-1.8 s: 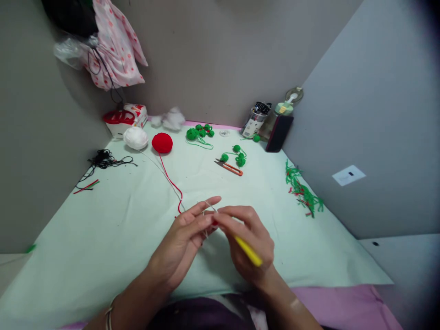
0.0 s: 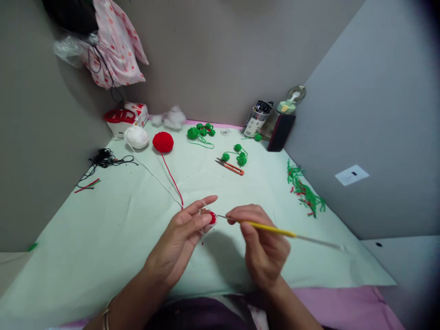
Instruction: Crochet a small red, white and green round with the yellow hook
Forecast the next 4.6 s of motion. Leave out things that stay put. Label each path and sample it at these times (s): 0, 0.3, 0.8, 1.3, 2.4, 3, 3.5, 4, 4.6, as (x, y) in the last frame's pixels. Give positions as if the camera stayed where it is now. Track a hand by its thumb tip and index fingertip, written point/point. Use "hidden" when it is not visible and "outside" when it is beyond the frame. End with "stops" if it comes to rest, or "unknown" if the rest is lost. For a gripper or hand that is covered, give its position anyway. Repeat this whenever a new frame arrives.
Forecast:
yellow crochet hook: (274, 229) (265, 228) (259, 219) (258, 202) (264, 210) (262, 210) (265, 206) (261, 246) (264, 209)
right hand: (237, 220)/(226, 216) (226, 219)/(217, 216) (228, 214)/(220, 215) (243, 205)/(234, 210) (239, 210)/(228, 214) (238, 208)/(227, 212) (243, 206)/(231, 211) (229, 225)/(218, 217) (246, 210)/(236, 213)

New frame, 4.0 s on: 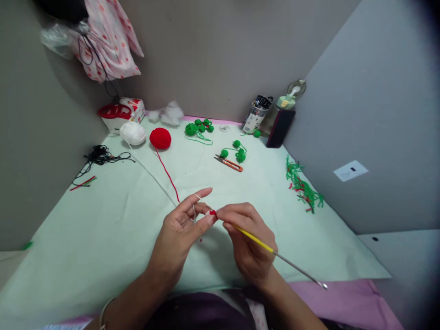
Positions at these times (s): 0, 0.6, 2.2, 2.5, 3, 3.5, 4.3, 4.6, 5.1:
yellow crochet hook: (260, 243) (263, 205) (261, 200) (268, 202) (268, 210) (265, 199) (280, 230) (266, 263) (247, 285)
small red and white crochet round: (212, 214) (211, 216) (233, 221) (237, 219) (227, 217) (217, 215) (212, 212) stops
right hand: (227, 221)/(216, 214) (245, 206)/(234, 210) (246, 203)/(239, 210) (250, 203)/(242, 207) (243, 206)/(234, 208) (247, 200)/(234, 206) (238, 221)/(225, 221) (231, 230)/(216, 227) (223, 232)/(209, 229)

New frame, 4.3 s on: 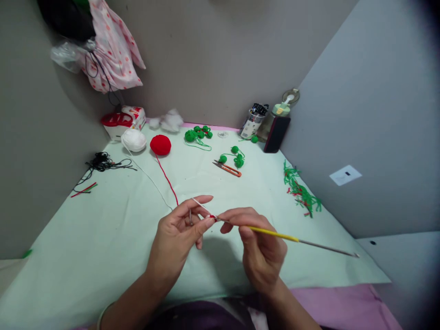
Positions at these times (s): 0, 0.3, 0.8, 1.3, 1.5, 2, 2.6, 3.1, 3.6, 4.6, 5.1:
yellow crochet hook: (276, 235) (264, 267) (245, 290) (268, 231) (268, 242) (248, 270) (240, 259) (257, 209) (263, 261) (268, 219) (256, 230)
left hand: (217, 214)/(212, 199) (216, 215)/(210, 197) (214, 213)/(207, 193) (215, 214)/(207, 192) (213, 215)/(206, 192) (217, 215)/(215, 195) (219, 216)/(214, 195) (220, 217)/(216, 197) (214, 215)/(210, 196) (212, 216)/(210, 197) (221, 218)/(213, 192)
right hand: (237, 227)/(224, 227) (230, 235)/(216, 233) (222, 237)/(209, 234) (232, 221)/(222, 224) (230, 228)/(218, 230) (224, 233)/(213, 225) (221, 224)/(210, 218) (231, 209)/(223, 209) (228, 233)/(215, 231) (237, 217)/(228, 216) (221, 222)/(212, 217)

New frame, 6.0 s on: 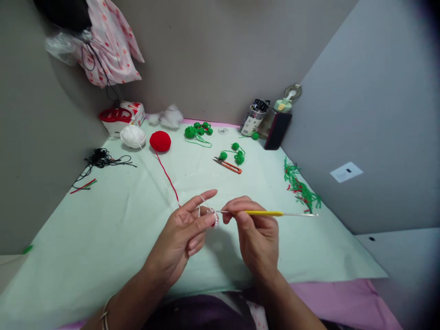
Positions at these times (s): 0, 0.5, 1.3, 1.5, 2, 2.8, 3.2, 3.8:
yellow crochet hook: (264, 213) (253, 207) (252, 163) (340, 148) (319, 162) (274, 174) (281, 175) (273, 172)
small red and white crochet round: (214, 219) (213, 218) (234, 196) (333, 183) (319, 206) (274, 211) (285, 214) (273, 207)
small green yarn ball: (190, 133) (190, 133) (190, 133) (190, 133) (190, 133) (190, 133) (193, 130) (187, 149)
left hand: (221, 214)/(217, 193) (222, 215)/(214, 191) (215, 199)/(216, 190) (159, 172)/(169, 178) (155, 196)/(159, 196) (206, 154)/(206, 146) (206, 188)/(208, 172) (189, 140)/(190, 133)
right hand: (237, 210)/(229, 210) (231, 208)/(222, 209) (246, 168)/(238, 179) (337, 158)/(332, 162) (320, 175)/(313, 185) (274, 182)/(268, 195) (282, 184)/(273, 199) (276, 179)/(263, 195)

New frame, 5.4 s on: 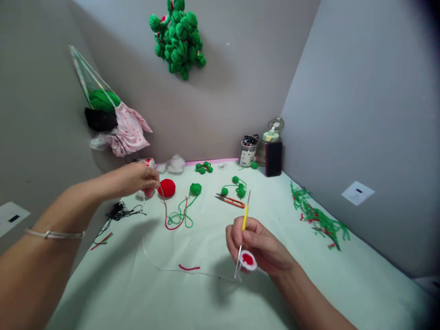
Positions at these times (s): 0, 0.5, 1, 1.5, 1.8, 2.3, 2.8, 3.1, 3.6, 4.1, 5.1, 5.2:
yellow crochet hook: (245, 221) (232, 218) (218, 248) (228, 253) (215, 272) (234, 256) (252, 282) outside (264, 321) (275, 278) (268, 270) (261, 281)
small red and white crochet round: (247, 260) (236, 249) (215, 282) (228, 293) (216, 329) (227, 298) (218, 285) (215, 279) (226, 287) (222, 287) (218, 287) (222, 292)
right hand: (242, 231)/(238, 245) (227, 225)/(227, 237) (201, 262)/(197, 262) (210, 268)/(215, 269) (195, 304)/(202, 296) (213, 272)/(214, 269) (220, 270)/(217, 269) (226, 283)/(209, 273) (231, 285)/(221, 283) (249, 270)/(239, 269) (244, 264)/(234, 268) (232, 270)/(224, 272)

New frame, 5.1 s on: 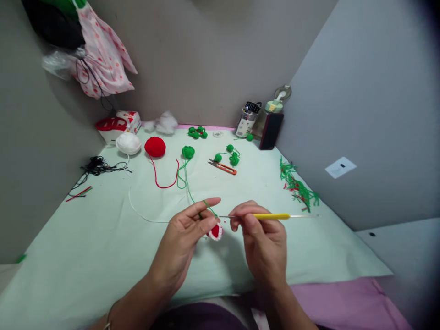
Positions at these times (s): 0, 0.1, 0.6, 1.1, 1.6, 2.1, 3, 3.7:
yellow crochet hook: (269, 216) (261, 225) (258, 233) (263, 225) (263, 244) (262, 214) (278, 225) (278, 219)
small red and white crochet round: (215, 231) (220, 234) (223, 229) (227, 227) (223, 224) (218, 226) stops
left hand: (220, 214)/(218, 199) (223, 217)/(219, 198) (220, 216)/(219, 197) (224, 224)/(223, 204) (231, 227)/(223, 204) (222, 220)/(218, 201) stops
right hand: (243, 212)/(234, 215) (232, 217)/(224, 218) (223, 221)/(225, 220) (227, 218)/(231, 217) (227, 220)/(227, 219) (239, 212)/(233, 212) (247, 221)/(235, 226) (252, 219)/(240, 224)

